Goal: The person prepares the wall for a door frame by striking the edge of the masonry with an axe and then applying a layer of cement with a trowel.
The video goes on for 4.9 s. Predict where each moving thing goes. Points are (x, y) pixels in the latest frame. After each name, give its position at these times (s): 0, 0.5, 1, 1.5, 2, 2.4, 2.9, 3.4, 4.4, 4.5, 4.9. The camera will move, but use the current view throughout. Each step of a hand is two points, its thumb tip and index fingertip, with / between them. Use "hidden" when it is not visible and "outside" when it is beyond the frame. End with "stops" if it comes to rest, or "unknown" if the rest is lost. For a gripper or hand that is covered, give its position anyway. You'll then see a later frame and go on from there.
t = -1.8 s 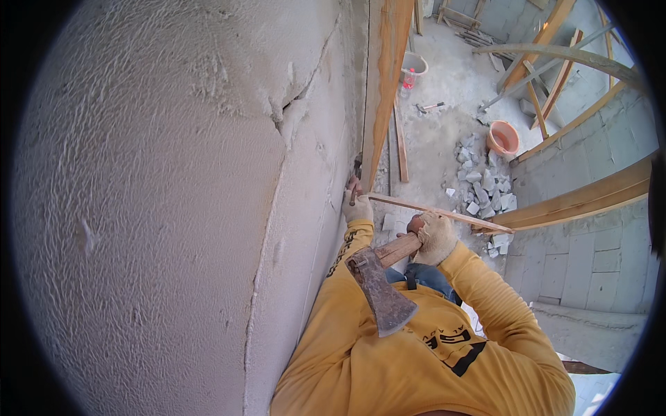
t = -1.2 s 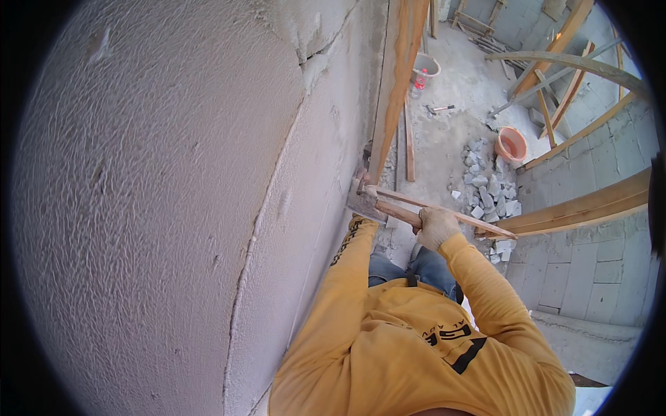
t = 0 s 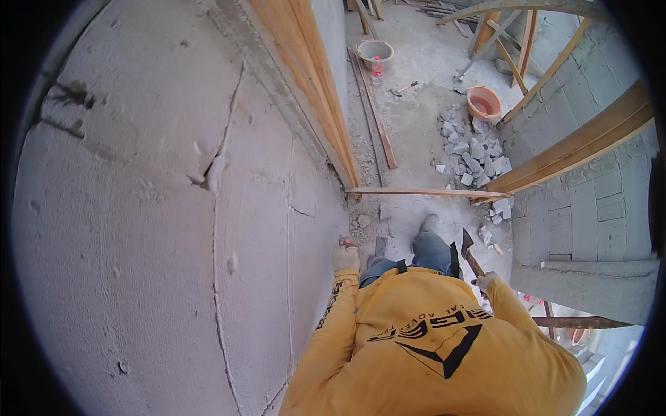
axe with wooden handle: (471, 259) (489, 272) (507, 158) (508, 163) (491, 107) (450, 66) (380, 49) (357, 39) (372, 44) (382, 47) (386, 56)
metal chisel: (346, 242) (347, 214) (382, 146) (421, 103) (396, 77) (388, 85) (372, 96) (364, 80) (349, 118) stops
left hand: (349, 242)/(347, 241) (356, 209)/(354, 223) (390, 143)/(383, 158) (436, 97)/(429, 104) (396, 74)/(392, 80) (388, 81)/(388, 89) (368, 91)/(372, 99) (374, 75)/(367, 81) (340, 128)/(335, 120) stops
right hand: (472, 281)/(478, 286) (495, 287)/(503, 293) (517, 179)/(525, 183) (517, 181)/(523, 186) (503, 114)/(513, 117) (465, 73)/(474, 74) (401, 45)/(405, 42) (369, 29)/(364, 28) (378, 42)/(370, 49) (377, 53)/(371, 60) (379, 56)/(374, 61)

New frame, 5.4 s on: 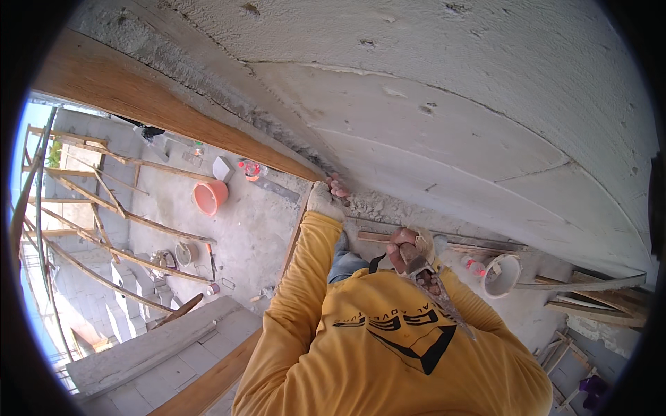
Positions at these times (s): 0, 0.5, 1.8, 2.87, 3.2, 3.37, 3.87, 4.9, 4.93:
axe with wooden handle: (425, 276) (379, 223) (416, 229) (412, 241) (379, 207) (388, 217) (397, 235) (420, 274) (422, 279)
metal chisel: (338, 193) (340, 185) hidden (347, 183) (344, 177) (347, 180) (348, 173) (357, 199) (357, 199)
left hand: (326, 178)/(331, 176) (329, 173)/(335, 173) (356, 157)/(356, 160) (331, 168)/(336, 172) (333, 167)/(338, 167) (334, 169)/(339, 170) (337, 163)/(342, 164) (339, 181)/(349, 184) (341, 181)/(350, 184)
right hand: (387, 251)/(391, 242) (386, 236)/(390, 229) (407, 253)/(411, 243) (407, 254)/(409, 242) (385, 226)/(390, 224) (386, 235)/(390, 228) (399, 252)/(406, 246) (408, 255)/(409, 248) (404, 255)/(406, 248)

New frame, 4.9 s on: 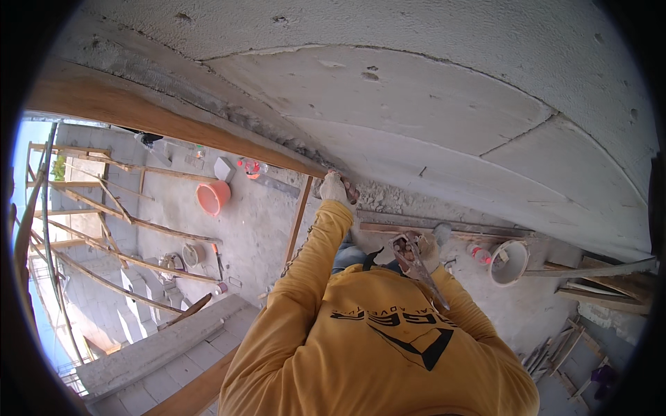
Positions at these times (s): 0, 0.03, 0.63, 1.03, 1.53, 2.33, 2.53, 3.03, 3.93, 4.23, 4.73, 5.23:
axe with wooden handle: (414, 262) (416, 268) (398, 239) (374, 228) (396, 251) (371, 214) (385, 216) (429, 229) (412, 230) (409, 230) (417, 228) (380, 252)
metal chisel: (347, 188) (347, 189) (345, 187) (344, 188) (344, 179) (342, 181) (344, 178) (382, 217) (336, 187) (384, 196) (343, 190) (318, 179)
left hand: (328, 172)/(337, 174) (329, 172)/(338, 174) (333, 178)/(340, 179) (329, 177)/(335, 177) (331, 165)/(334, 167) (330, 166)/(334, 168) (333, 168)/(337, 170) (378, 214)/(382, 219) (322, 171)/(330, 175) (361, 184)/(370, 190) (328, 174)/(335, 179) (312, 164)/(313, 171)
right hand: (400, 243)/(401, 235) (396, 243)/(398, 236) (390, 245)/(399, 239) (391, 234)/(396, 233) (381, 234)/(386, 231) (379, 228)/(382, 222) (390, 235)/(397, 230) (423, 253)/(433, 247) (413, 250)/(424, 247) (410, 251)/(421, 250) (410, 248)/(417, 243) (385, 248)/(391, 239)

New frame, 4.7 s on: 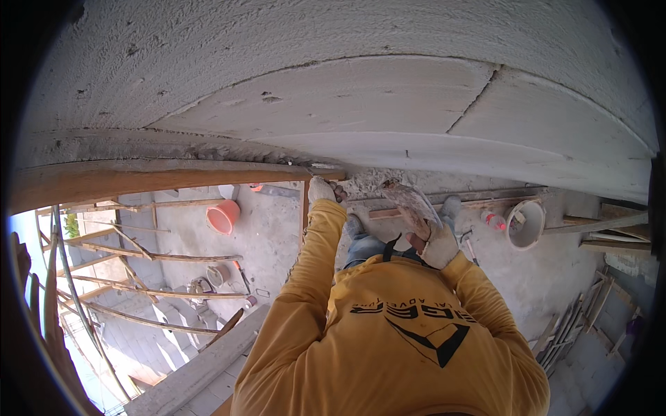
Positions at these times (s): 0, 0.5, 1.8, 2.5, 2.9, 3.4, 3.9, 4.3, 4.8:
axe with wooden handle: (412, 214) (378, 246) (384, 202) (428, 208) (412, 212) (378, 236) (389, 249) (380, 253) (388, 267)
metal chisel: (335, 189) (307, 184) (316, 168) (356, 184) (329, 180) (335, 187) (324, 189) stops
left hand: (317, 177)/(324, 180) (298, 172)/(300, 178) (300, 158)/(305, 160) (338, 169)/(343, 171) (327, 176)/(333, 180) (323, 174)/(329, 178) (323, 186)/(326, 184) (316, 194)/(323, 193) (316, 188)/(322, 187)
right hand: (408, 237)/(416, 229) (381, 242)/(387, 230) (393, 226)/(400, 217) (427, 233)/(440, 230) (414, 233)/(425, 230) (390, 226)/(395, 219) (398, 228)/(398, 233) (399, 237)/(399, 225) (392, 237)/(393, 224)

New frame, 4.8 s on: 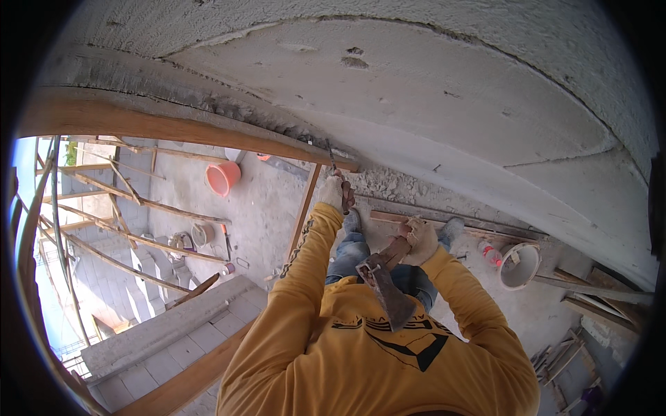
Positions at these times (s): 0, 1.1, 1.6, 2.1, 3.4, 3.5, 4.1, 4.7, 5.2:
axe with wooden handle: (384, 276) (421, 274) (378, 196) (411, 236) (374, 232) (379, 256) (371, 219) (371, 206) (390, 253)
metal chisel: (336, 175) (351, 170) (346, 166) (338, 186) (335, 177) (340, 174) (338, 171) stops
left hand: (332, 174)/(339, 175) (342, 155)/(345, 158) (342, 155)/(342, 157) (331, 174)/(337, 179) (324, 156)/(332, 159) (327, 155)/(335, 157) (326, 147)/(335, 151) (331, 149)/(337, 149) (329, 153)/(334, 155)
right hand: (397, 246)/(401, 233) (398, 233)/(403, 228) (394, 220)/(400, 215) (412, 254)/(423, 240) (383, 241)/(394, 228) (383, 244)/(391, 230) (384, 234)/(393, 225) (387, 232)/(396, 226) (385, 238)/(389, 229)

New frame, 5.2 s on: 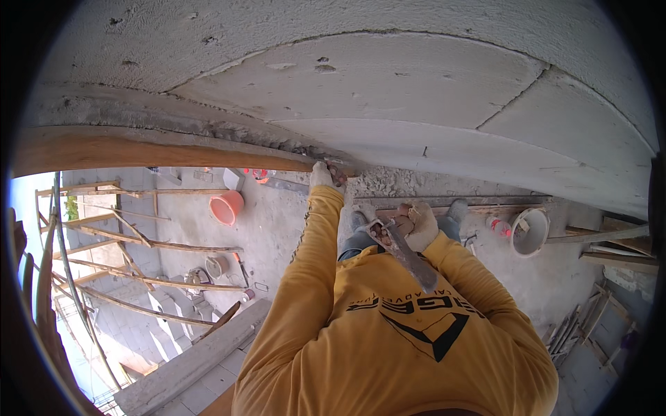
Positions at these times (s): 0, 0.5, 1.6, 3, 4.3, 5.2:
axe with wooden handle: (398, 241) (413, 232) (385, 235) (458, 218) (347, 208) (365, 200)
metal chisel: (335, 174) (348, 193) (338, 186) (367, 201) (312, 172) (334, 154)
left hand: (323, 162)/(328, 162) (329, 174)/(340, 176) (318, 168)/(326, 169) (349, 189)/(362, 190) (289, 164)/(296, 164) (309, 143)/(316, 148)
right hand: (390, 228)/(392, 219) (409, 231)/(406, 220) (393, 233)/(398, 222) (466, 233)/(467, 222) (377, 225)/(390, 207) (392, 212)/(401, 203)

